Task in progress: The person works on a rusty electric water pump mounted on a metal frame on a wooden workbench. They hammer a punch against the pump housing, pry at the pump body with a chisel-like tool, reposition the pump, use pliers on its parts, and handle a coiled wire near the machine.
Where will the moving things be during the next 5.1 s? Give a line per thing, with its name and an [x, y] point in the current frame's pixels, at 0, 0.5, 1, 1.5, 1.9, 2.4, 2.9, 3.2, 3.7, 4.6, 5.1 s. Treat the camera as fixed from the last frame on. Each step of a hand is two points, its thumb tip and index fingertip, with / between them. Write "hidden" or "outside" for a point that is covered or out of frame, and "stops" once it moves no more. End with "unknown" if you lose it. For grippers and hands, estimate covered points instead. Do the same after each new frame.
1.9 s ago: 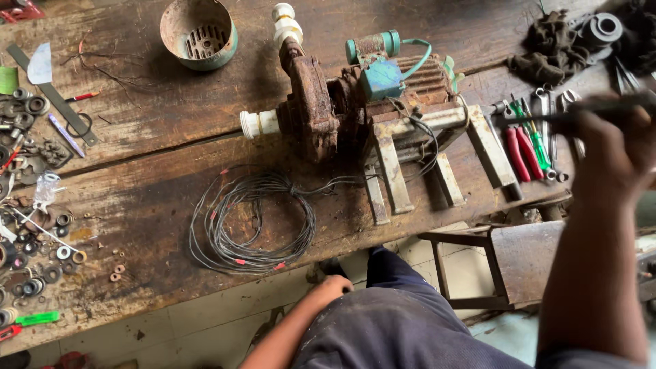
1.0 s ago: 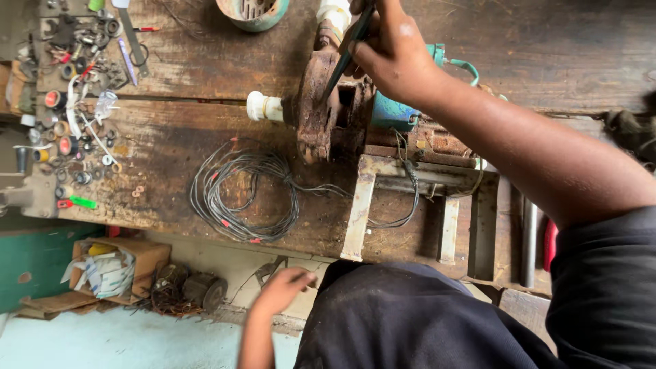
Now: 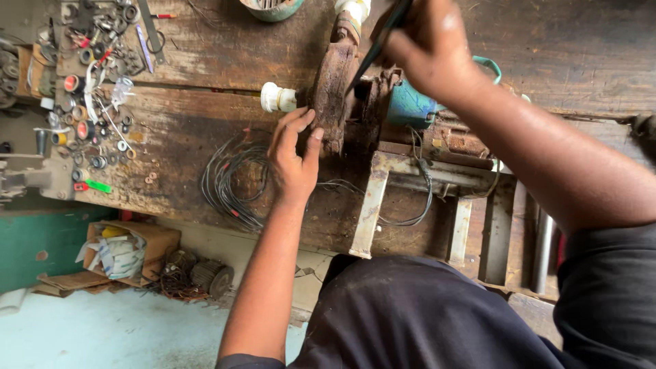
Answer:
dark steel chisel: [377, 44] [382, 61] [368, 87] [385, 69] [379, 76] [377, 80] [379, 84] [384, 69] [424, 101] [330, 229] [324, 194]
left hand: [318, 129]/[309, 112] [320, 129]/[311, 114] [321, 129]/[312, 113] [323, 127]/[313, 110] [323, 125]/[314, 109] [324, 124]/[313, 107] [324, 125]/[314, 107] [324, 125]/[315, 108] [326, 124]/[316, 108] [346, 123]/[357, 108] [330, 121]/[346, 109]
right hand: [383, 43]/[392, 9] [385, 62]/[394, 28] [377, 87]/[380, 52] [395, 65]/[411, 41] [378, 90]/[385, 61] [378, 87]/[384, 56] [379, 88]/[390, 65] [379, 89]/[385, 67] [436, 91]/[467, 66] [322, 232]/[338, 232] [315, 201]/[327, 203]

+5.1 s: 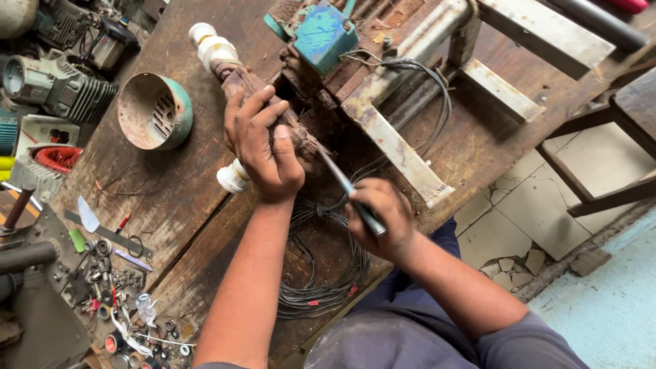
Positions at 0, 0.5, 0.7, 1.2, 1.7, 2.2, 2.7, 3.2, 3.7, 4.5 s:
dark steel chisel: [352, 192] [348, 182] [350, 178] [364, 186] [354, 174] [355, 183] [358, 188] [351, 182] [360, 187] [364, 194]
left hand: [283, 129]/[284, 107] [274, 122]/[276, 98] [275, 122]/[275, 97] [274, 122]/[274, 98] [276, 122]/[275, 99] [276, 121]/[275, 101] [276, 121]/[275, 100] [277, 123]/[275, 103] [275, 120]/[274, 101] [277, 126]/[275, 106]
right hand: [353, 207]/[362, 193] [352, 195]/[354, 177] [353, 189]/[355, 174] [361, 193]/[365, 176] [361, 185]/[363, 170] [355, 196]/[359, 180] [356, 197]/[358, 181] [359, 195]/[361, 178] [359, 200]/[360, 184] [357, 197]/[359, 178]

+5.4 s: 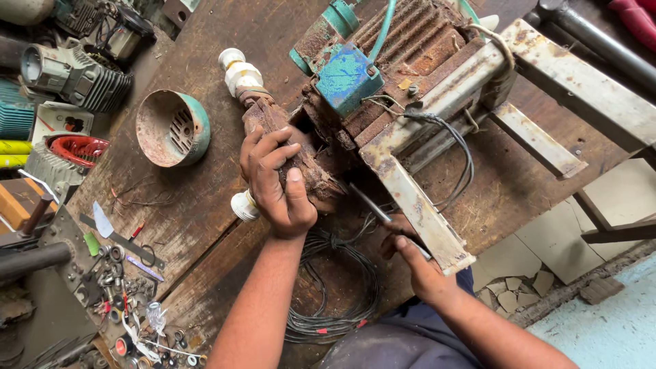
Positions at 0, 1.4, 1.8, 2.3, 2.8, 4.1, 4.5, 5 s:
dark steel chisel: [388, 222] [342, 189] [363, 198] [359, 199] [362, 194] [366, 196] [350, 197] [344, 187]
left hand: [296, 171]/[294, 149] [289, 166]/[273, 132] stops
right hand: [400, 243]/[389, 223] [379, 222]/[361, 193] [384, 224]/[367, 196] [383, 223]/[366, 195] [376, 213]/[356, 184] [380, 218]/[362, 188] [373, 213]/[359, 185] [361, 208]/[348, 176]

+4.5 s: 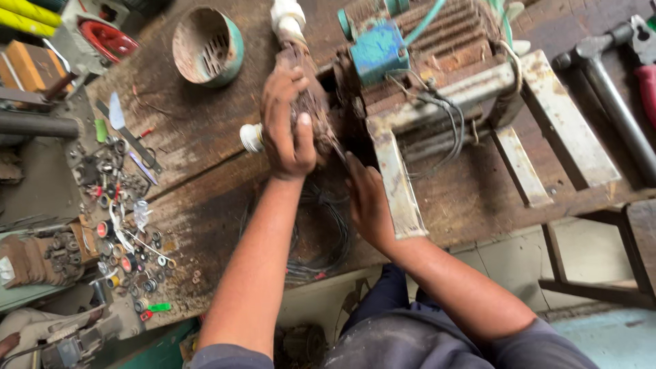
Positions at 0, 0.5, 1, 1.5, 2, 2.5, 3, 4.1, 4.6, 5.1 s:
dark steel chisel: [346, 165] [344, 154] [432, 273] [542, 196] [478, 140] [384, 89] [406, 114] [415, 122] [420, 116] [383, 117]
left hand: [304, 116]/[304, 83] [304, 112]/[303, 80] [312, 112]/[309, 79] [339, 114]/[312, 73] [335, 130]/[325, 84] [323, 127]/[329, 90] [323, 133]/[329, 97] [323, 132]/[331, 98] [324, 130]/[330, 96] [325, 126]/[330, 93]
right hand: [361, 186]/[359, 157] [353, 179]/[351, 146] [439, 288]/[433, 254] [558, 214]/[533, 174] [475, 146]/[465, 135] [382, 87]/[387, 81] [373, 114]/[380, 98] [391, 122]/[395, 117] [398, 117]/[403, 111] [384, 109]/[392, 106]

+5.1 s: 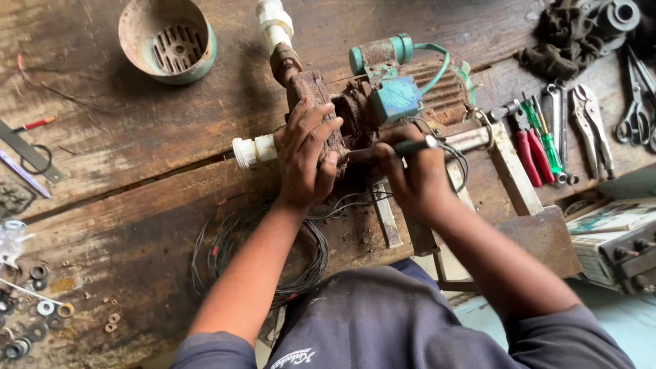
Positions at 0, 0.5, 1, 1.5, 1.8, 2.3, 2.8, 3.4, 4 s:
dark steel chisel: [391, 150] [424, 115] [360, 100] [369, 108] [369, 94] [363, 104] [369, 86] [359, 85] [353, 86]
left hand: [333, 150]/[337, 121] [329, 136]/[333, 109] [320, 134]/[320, 110] [322, 137]/[319, 111] [322, 136]/[320, 110] [323, 133]/[321, 107] [326, 127]/[322, 102] [318, 121]/[320, 100] [318, 123]/[318, 101]
right hand: [395, 144]/[397, 141] [422, 114]/[418, 108] [367, 69]/[373, 70] [369, 81]/[369, 86] [363, 94]/[365, 96] [360, 97]/[364, 104] [363, 83]/[365, 82] [362, 69]/[364, 73] [343, 91]/[346, 94]

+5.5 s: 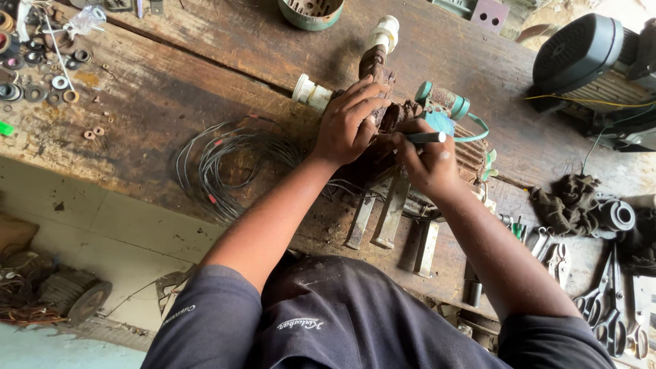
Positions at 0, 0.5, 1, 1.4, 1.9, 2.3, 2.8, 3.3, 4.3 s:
dark steel chisel: [410, 137] [415, 135] [412, 136] [417, 136] [423, 130] [408, 124] [403, 127] [407, 121] [404, 105]
left hand: [370, 116]/[382, 101] [370, 116]/[384, 100] [369, 114]/[382, 100] [369, 116]/[383, 100] [378, 117]/[386, 99] [370, 103]/[380, 92] [367, 103]/[380, 92] [365, 105]/[379, 94] [391, 120]/[379, 92]
right hand: [402, 135]/[400, 131] [397, 133]/[398, 132] [393, 136]/[395, 135] [389, 142]/[391, 138] [411, 133]/[411, 126] [399, 126]/[397, 116] [390, 128]/[390, 119] [386, 111]/[389, 102] [391, 103]/[392, 91]

